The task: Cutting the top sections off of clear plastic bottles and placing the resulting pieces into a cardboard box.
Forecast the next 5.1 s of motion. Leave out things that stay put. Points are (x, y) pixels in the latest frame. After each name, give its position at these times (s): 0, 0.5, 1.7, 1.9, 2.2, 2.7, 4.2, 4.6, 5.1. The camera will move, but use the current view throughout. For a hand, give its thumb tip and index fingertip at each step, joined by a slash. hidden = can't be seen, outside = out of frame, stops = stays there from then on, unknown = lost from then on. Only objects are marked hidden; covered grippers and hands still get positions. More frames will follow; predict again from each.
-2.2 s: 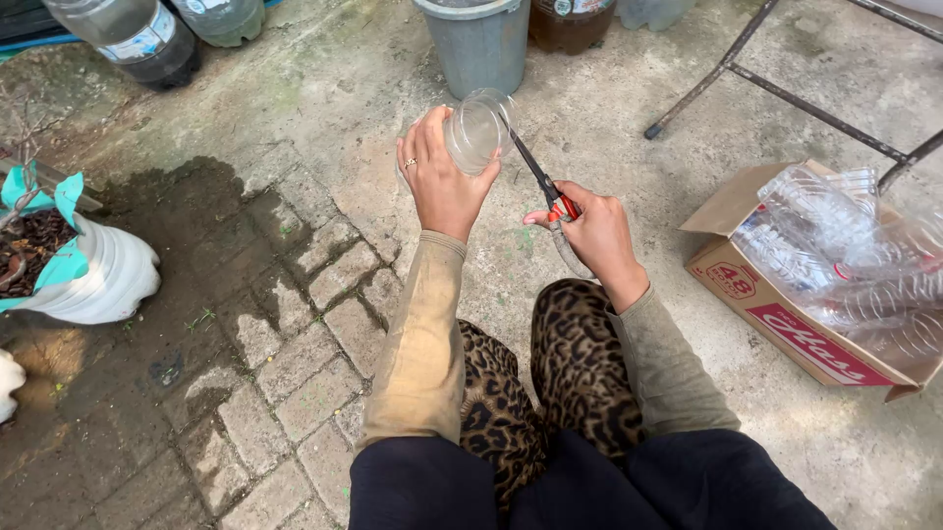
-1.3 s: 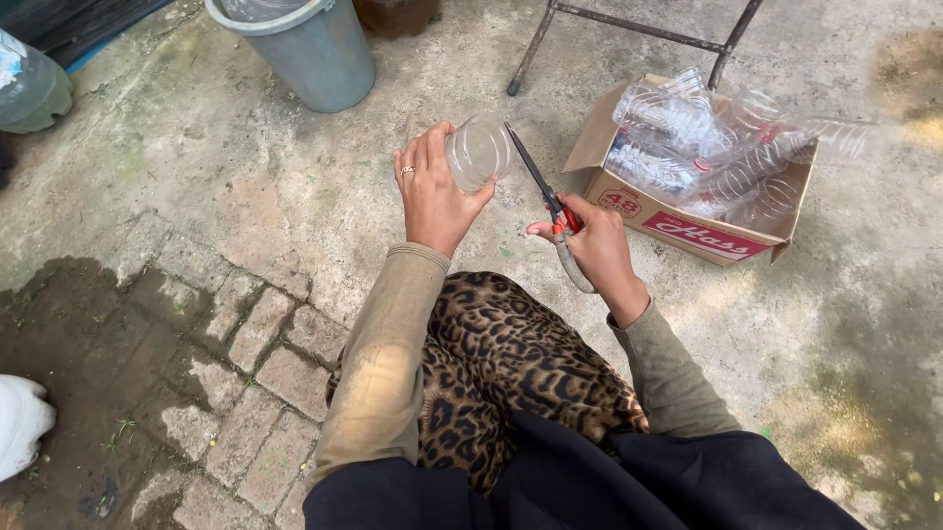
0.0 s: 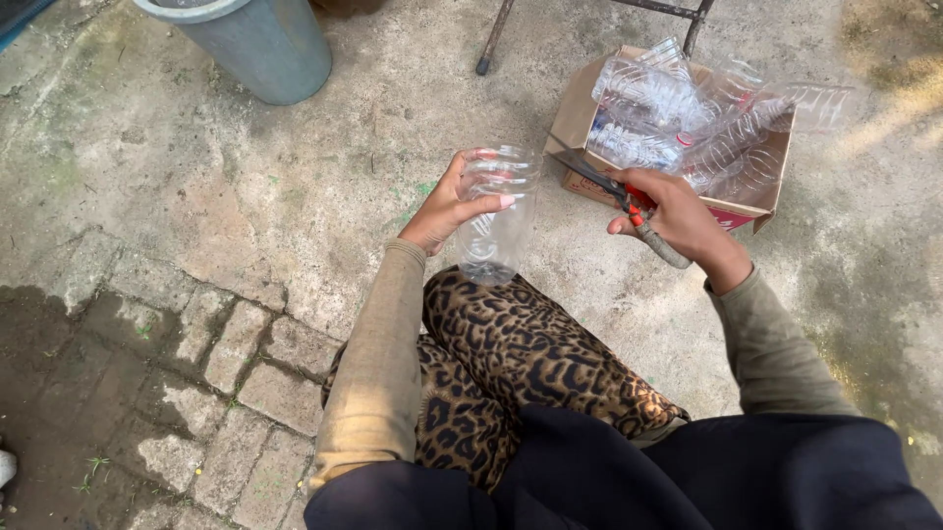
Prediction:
clear cut plastic bottle: (495, 213) (492, 226) (509, 204) (512, 212) (515, 231) (516, 235) (482, 225) (481, 243) (484, 253)
scissors with orange handles: (625, 196) (610, 203) (626, 198) (630, 193) (616, 200) (618, 201) (603, 194) (581, 181) (567, 191)
left hand: (506, 205)/(488, 152) (507, 214)/(506, 159) (534, 235)/(511, 149) (532, 245)/(522, 164) (530, 256)/(534, 181) (526, 261)/(541, 192) (498, 227)/(482, 170) (490, 256)/(502, 192) (479, 258)/(507, 204)
right hand: (606, 237)/(609, 182) (607, 252)/(600, 195) (606, 245)/(622, 188) (609, 243)/(625, 183) (603, 250)/(606, 189) (617, 249)/(615, 195) (586, 214)/(590, 182) (585, 219)/(577, 170) (573, 231)/(560, 186)

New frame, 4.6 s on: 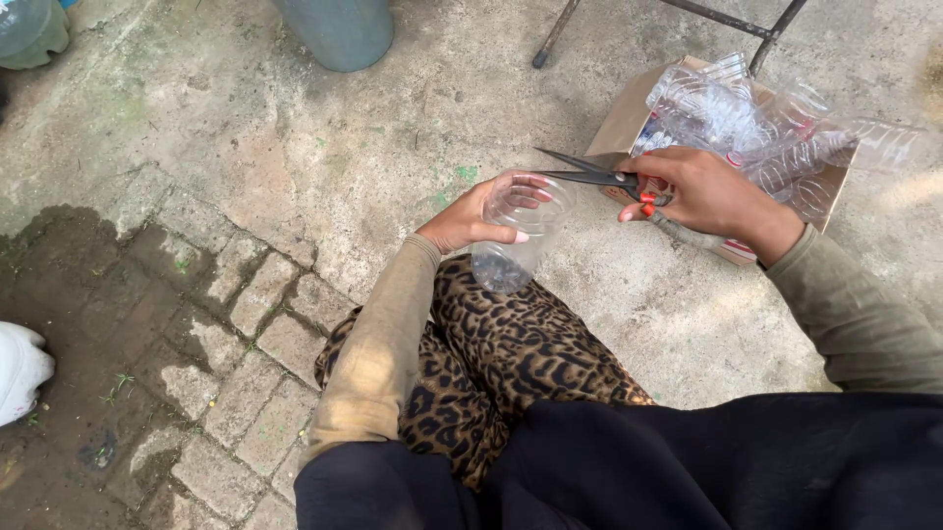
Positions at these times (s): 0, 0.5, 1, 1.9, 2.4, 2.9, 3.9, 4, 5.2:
clear cut plastic bottle: (516, 230) (517, 240) (518, 243) (522, 239) (526, 169) (538, 190) (531, 211) (531, 212) (535, 218)
scissors with orange handles: (626, 183) (610, 191) (614, 197) (602, 164) (615, 155) (637, 203) (637, 214) (637, 214) (620, 152)
left hand: (522, 244)/(544, 182) (511, 244)/(548, 195) (508, 246)/(553, 201) (516, 238)/(542, 178) (553, 210)/(497, 125) (555, 226)/(528, 147) (545, 244)/(540, 170) (545, 244)/(541, 172) (523, 230)/(537, 161)
right hand: (624, 222)/(624, 171) (609, 232)/(604, 185) (612, 239)/(608, 196) (584, 191)/(580, 174) (588, 170)/(597, 155) (614, 250)/(636, 186) (621, 261)/(640, 202) (622, 262)/(636, 204) (600, 157)/(605, 146)

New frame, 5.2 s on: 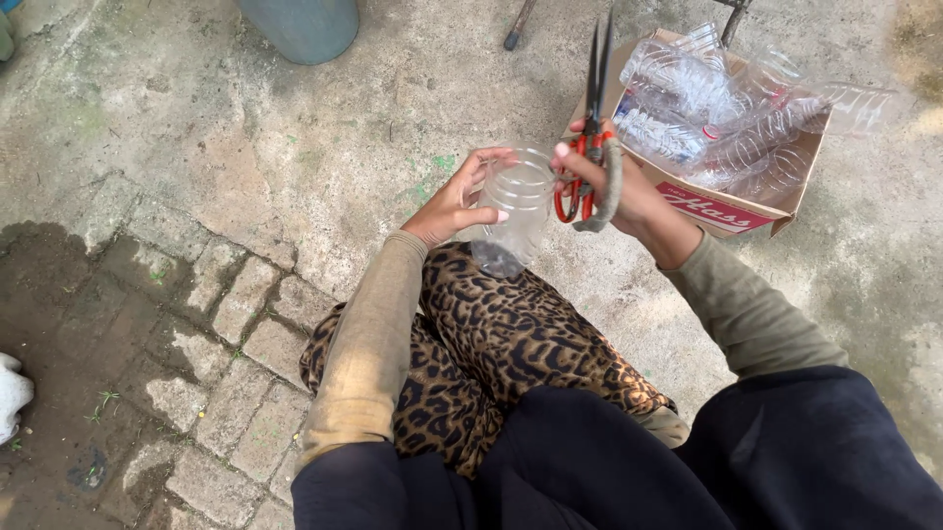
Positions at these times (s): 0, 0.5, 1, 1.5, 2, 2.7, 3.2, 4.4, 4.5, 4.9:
clear cut plastic bottle: (511, 209) (503, 195) (510, 215) (509, 216) (503, 189) (497, 206) (498, 205) (534, 201) (540, 201) (583, 187)
scissors with orange handles: (592, 135) (581, 139) (607, 175) (638, 132) (543, 165) (597, 160) (597, 147) (571, 208) (569, 207) (594, 205)
left hand: (500, 222)/(509, 150) (532, 208)/(501, 144) (525, 231)/(526, 170) (513, 230)/(521, 151) (537, 226)/(494, 132) (516, 229)/(504, 154) (506, 234)/(509, 157) (551, 240)/(541, 160) (557, 238)/(547, 160) (585, 231)/(578, 159)
right hand: (572, 143)/(576, 130) (581, 140)/(566, 145) (604, 230)/(604, 166) (594, 160)/(609, 118) (527, 190)/(534, 145) (592, 214)/(597, 160) (592, 194)/(598, 139) (564, 226)/(574, 180) (561, 231)/(567, 188) (598, 232)/(596, 182)

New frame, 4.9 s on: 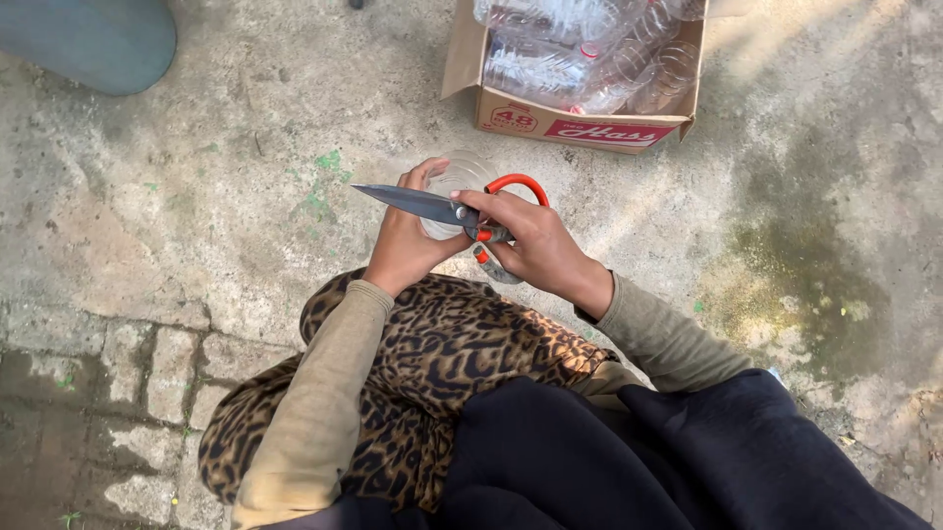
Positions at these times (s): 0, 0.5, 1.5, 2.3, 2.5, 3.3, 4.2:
clear cut plastic bottle: (454, 194) (658, 174) (735, 165) (476, 168) (421, 152) (355, 212) (300, 190)
scissors with orange handles: (469, 216) (747, 161) (840, 166) (597, 119) (572, 101) (396, 153) (488, 96)
cardboard box of plastic bottles: (586, 62) (612, 33) (485, 126) (416, 152) stops
left hand: (475, 237)/(442, 158) (519, 146)/(550, 118) (468, 215)/(469, 209) (464, 233)/(422, 150) (383, 207)/(369, 159) (385, 238)/(333, 151) (310, 196)/(266, 132)
right hand: (485, 241)/(460, 195) (720, 172)/(747, 137) (794, 172)/(835, 153) (565, 141)/(582, 99) (532, 119)/(559, 62) (390, 203)/(348, 136) (456, 131)/(464, 48)

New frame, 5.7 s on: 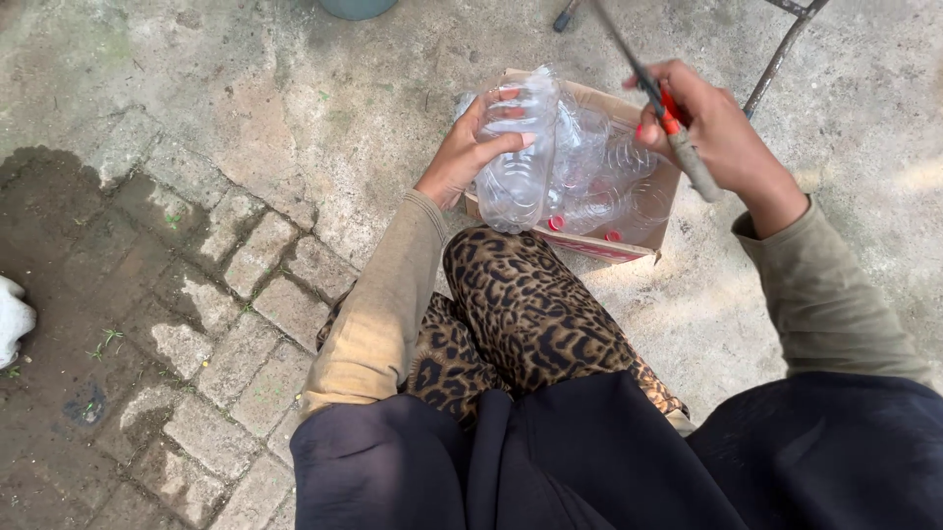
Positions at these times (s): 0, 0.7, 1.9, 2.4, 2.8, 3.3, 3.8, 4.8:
clear cut plastic bottle: (516, 153) (513, 147) (525, 163) (527, 171) (535, 175) (522, 165) (499, 158) (492, 190)
scissors with orange handles: (659, 103) (663, 114) (647, 134) (646, 141) (675, 112) (609, 104) (611, 109) (590, 129)
left hand: (527, 144)/(516, 94) (540, 155)/(501, 85) (548, 184)/(526, 109) (548, 196)/(539, 116) (538, 202)/(546, 118) (531, 184)/(503, 96) (529, 178)/(491, 108) (509, 210)/(510, 135)
right hand: (625, 139)/(632, 85) (644, 167)/(660, 109) (634, 190)/(648, 126) (639, 198)/(648, 130) (634, 139)/(649, 114) (572, 126)/(592, 98) (587, 131)/(594, 110) (598, 190)/(587, 123)

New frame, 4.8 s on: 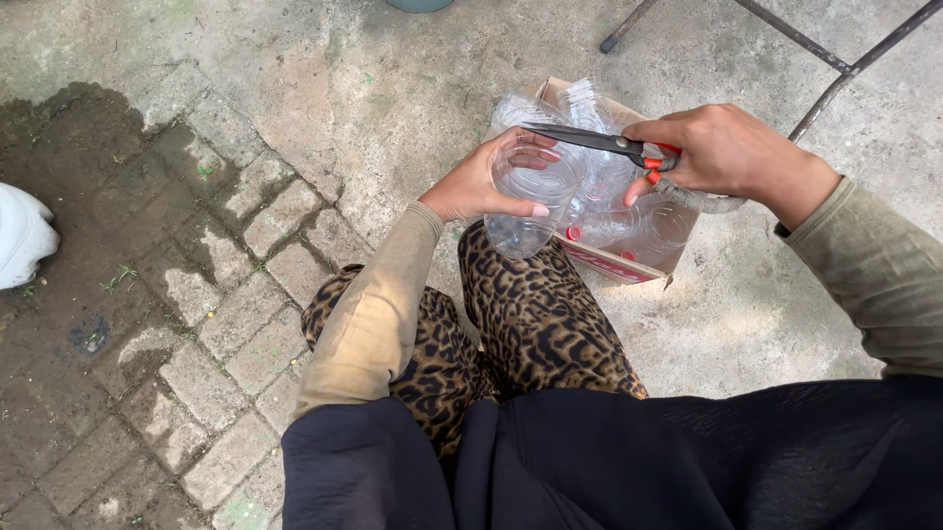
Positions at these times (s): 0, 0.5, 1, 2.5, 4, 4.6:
clear cut plastic bottle: (529, 191) (535, 192) (508, 174) (231, 393) (300, 321) (319, 330)
scissors with orange handles: (634, 149) (639, 141) (646, 102) (233, 296) (263, 235) (267, 250)
left hand: (542, 213)/(555, 143) (549, 217)/(561, 143) (513, 171)/(497, 87) (275, 381)/(170, 363) (357, 320)/(245, 322) (374, 336)/(266, 305)
right hand: (632, 208)/(631, 143) (630, 193)/(636, 136) (599, 134)/(619, 71) (252, 339)/(176, 298) (272, 274)/(232, 233) (281, 286)/(235, 253)

